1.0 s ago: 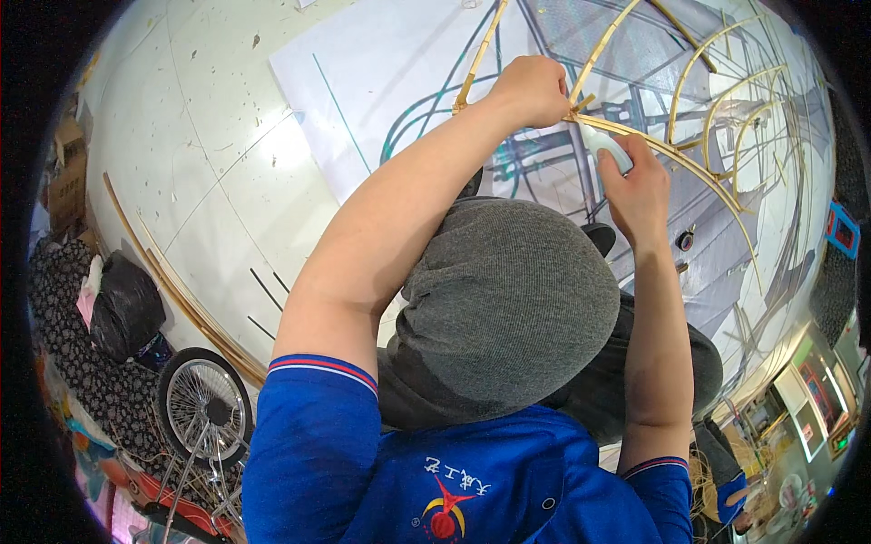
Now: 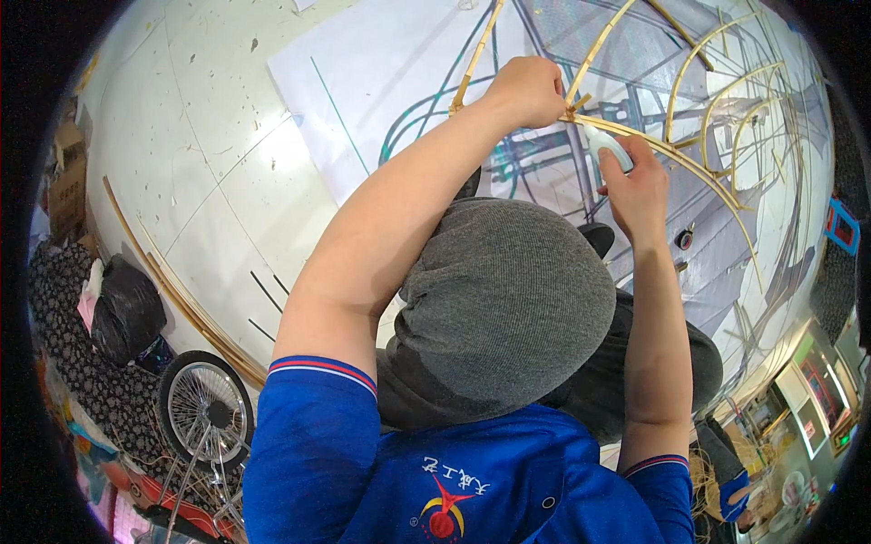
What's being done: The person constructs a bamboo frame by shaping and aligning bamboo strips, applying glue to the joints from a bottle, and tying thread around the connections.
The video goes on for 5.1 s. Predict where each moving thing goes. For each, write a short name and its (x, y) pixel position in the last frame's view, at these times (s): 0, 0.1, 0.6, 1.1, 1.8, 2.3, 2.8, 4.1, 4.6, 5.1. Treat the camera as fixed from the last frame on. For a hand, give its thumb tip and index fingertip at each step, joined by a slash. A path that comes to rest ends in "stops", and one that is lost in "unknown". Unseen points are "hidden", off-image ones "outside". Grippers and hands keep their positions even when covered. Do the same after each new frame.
white glue bottle: (608, 148) (611, 149) (602, 146) (603, 148) (599, 152) (613, 145) (775, 319) (680, 237) stops
dark knife: (680, 267) (680, 267) (680, 267) (680, 267) (680, 267) (680, 267) (680, 267) hidden (658, 271) (641, 275)
left hand: (555, 102)/(549, 99) (554, 102)/(549, 98) (556, 103)/(550, 99) (556, 104)/(549, 99) (554, 102)/(548, 100) (552, 100)/(544, 98) (531, 99)/(520, 100) (486, 82)/(490, 81) (496, 80)/(495, 80) (504, 90)/(502, 89)
right hand: (605, 150)/(612, 148) (607, 149)/(611, 148) (599, 149)/(607, 146) (601, 151)/(607, 148) (599, 155)/(604, 152) (613, 152)/(614, 147) (764, 323)/(776, 315) (674, 235)/(668, 242) (663, 266)/(662, 278) (643, 271)/(641, 279)

